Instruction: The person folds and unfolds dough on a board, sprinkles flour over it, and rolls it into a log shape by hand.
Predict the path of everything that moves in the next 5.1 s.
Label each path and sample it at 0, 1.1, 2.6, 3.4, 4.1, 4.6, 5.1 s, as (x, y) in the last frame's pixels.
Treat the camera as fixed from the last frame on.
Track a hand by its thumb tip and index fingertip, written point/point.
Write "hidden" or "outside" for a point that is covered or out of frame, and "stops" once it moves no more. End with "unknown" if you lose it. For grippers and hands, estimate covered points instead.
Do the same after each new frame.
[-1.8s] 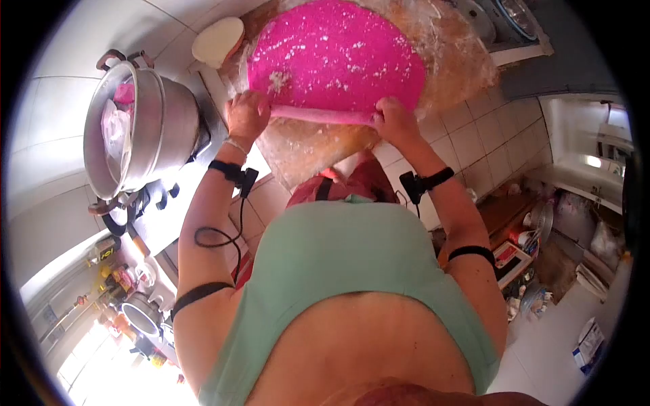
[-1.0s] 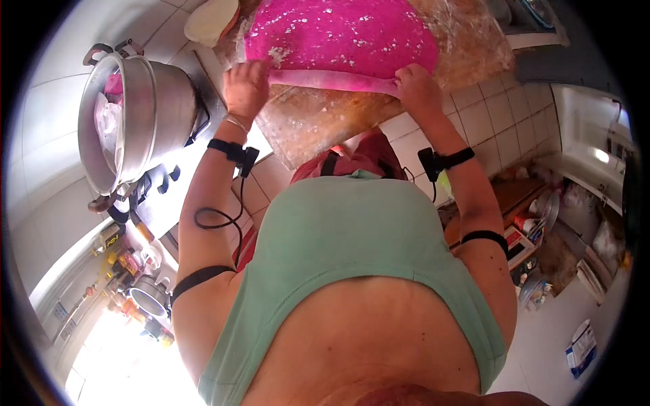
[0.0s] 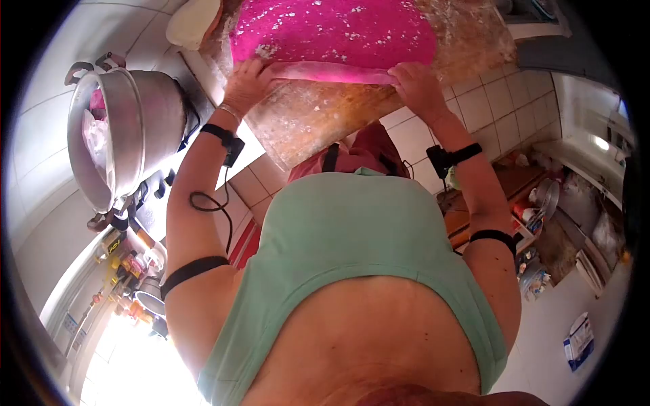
pink dough: (333, 37) (330, 32) (331, 8) (325, 4) (329, 1) outside outside
left hand: (279, 81)/(277, 65) (294, 69)/(297, 45) (275, 35)/(272, 19) (294, 47)/(295, 22) (310, 40)/(313, 16) (295, 36)/(299, 10) (290, 18)/outside
right hand: (393, 82)/(392, 68) (349, 68)/(347, 50) (398, 43)/(403, 28) (387, 39)/(391, 17) (355, 33)/(358, 11) (385, 21)/outside (387, 15)/outside

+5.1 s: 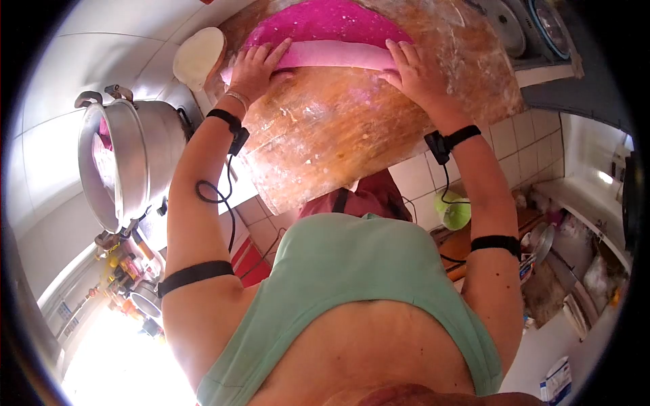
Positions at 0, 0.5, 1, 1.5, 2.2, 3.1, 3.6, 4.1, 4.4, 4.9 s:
pink dough: (330, 39) (347, 67) (349, 88) (343, 83) (344, 79) (339, 67) (338, 67) (340, 56) (336, 35) (335, 28)
left hand: (289, 68)/(293, 40) (286, 116)/(299, 90) (313, 131)/(318, 106) (328, 105)/(331, 78) (324, 111)/(326, 83) (304, 87)/(309, 60) (304, 90)/(306, 61) (306, 86)/(310, 57) (293, 52)/(291, 26) (299, 55)/(297, 21)
right hand: (387, 69)/(391, 40) (429, 96)/(423, 80) (397, 115)/(398, 86) (362, 98)/(362, 76) (366, 100)/(364, 73) (373, 80)/(366, 55) (379, 84)/(379, 56) (382, 71)/(385, 44) (388, 38)/(392, 13) (366, 38)/(362, 3)

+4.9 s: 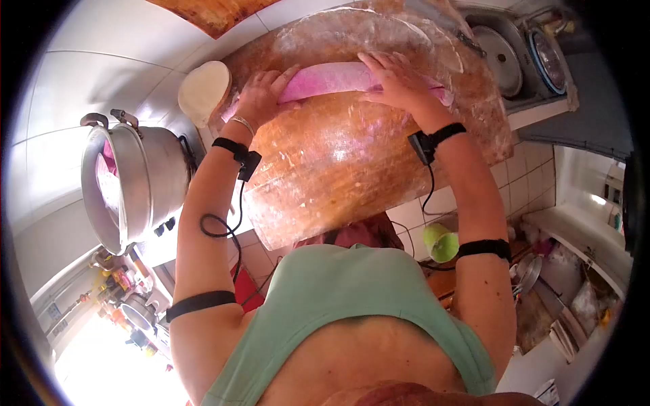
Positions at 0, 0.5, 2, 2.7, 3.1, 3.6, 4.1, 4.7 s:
pink dough: (337, 77) (347, 137) (362, 156) (351, 164) (341, 165) (333, 161) (340, 168) (342, 132)
left hand: (301, 103)/(301, 67) (295, 168)/(300, 138) (346, 183)/(333, 144) (318, 190)/(306, 160) unknown
right hand: (366, 89)/(366, 53) (379, 142)/(374, 118) (429, 147)/(427, 123) (420, 155)/(418, 123) (345, 175)/(335, 149) (340, 166)/(339, 135) (372, 175)/(367, 150) (369, 104)/(378, 74)

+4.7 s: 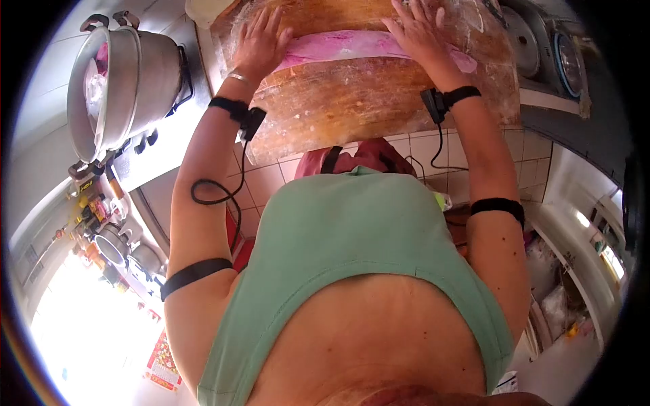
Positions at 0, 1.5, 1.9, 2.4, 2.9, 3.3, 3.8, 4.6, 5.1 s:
pink dough: (353, 44) (372, 66) (380, 70) (365, 73) (380, 72) (381, 83) (384, 78) (390, 75) (411, 74)
left hand: (291, 31)/(281, 8) (330, 89)/(337, 54) (339, 91)/(336, 49) (308, 95)/(300, 61) (346, 100)/(343, 52) (350, 100)/(361, 73) (322, 92)/(325, 64) (286, 99)/(284, 67) (334, 99)/(335, 62)
right hand: (387, 22)/(401, 1) (451, 77)/(449, 54) (405, 84)/(401, 46) (386, 87)/(380, 53) (397, 85)/(396, 53) (413, 94)/(408, 69) (439, 92)/(437, 66) (472, 84)/(474, 60) (477, 81)/(478, 59)

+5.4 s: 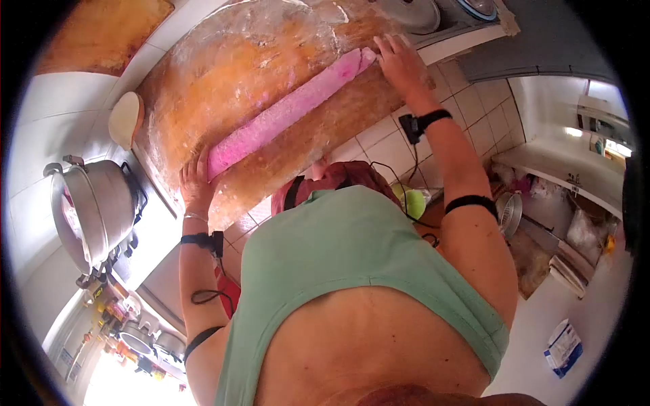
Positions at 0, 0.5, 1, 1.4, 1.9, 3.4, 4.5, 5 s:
pink dough: (284, 113) (277, 117) (271, 120) (266, 125) (250, 138) (253, 135) (285, 115) (275, 120)
left hand: (226, 171)/(207, 145) (204, 183)/(182, 170) (185, 213)/(184, 210) (181, 204)/(176, 196) (185, 190)/(172, 174) (210, 180)/(185, 157) (229, 163)/(219, 137) (237, 165)/(220, 135)
right hand: (379, 57)/(377, 39) (369, 80)/(366, 69) (378, 58)/(378, 48) (356, 55)/(352, 42) (320, 79)/(316, 59) (319, 101)/(305, 73) (362, 69)/(349, 60) (331, 77)/(327, 60)

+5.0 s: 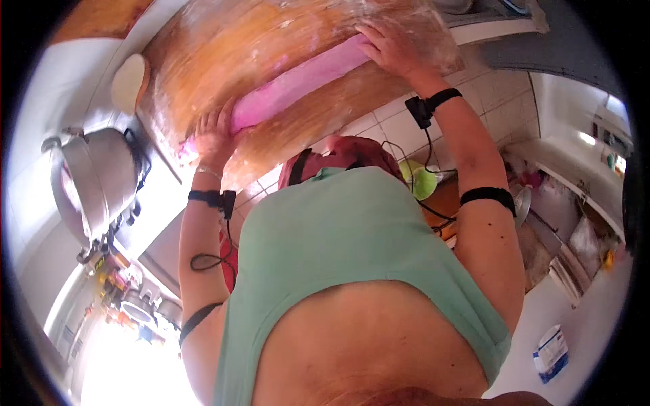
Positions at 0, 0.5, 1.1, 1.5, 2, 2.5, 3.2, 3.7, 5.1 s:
pink dough: (295, 83) (286, 89) (286, 87) (282, 87) (281, 86) (282, 84) stops
left hand: (251, 129)/(233, 97) (272, 125)/(254, 84) (249, 113)/(244, 89) (242, 131)/(225, 103) (226, 143)/(207, 119) (230, 141)/(213, 113) (203, 185)/(210, 183) (203, 186)/(223, 186) (205, 183)/(224, 187)
right hand: (361, 43)/(359, 25) (324, 82)/(308, 49) (334, 76)/(313, 54) (344, 71)/(326, 48) (360, 64)/(343, 40) (331, 76)/(315, 47) (408, 55)/(421, 42) (392, 67)/(390, 50) (371, 74)/(365, 56)

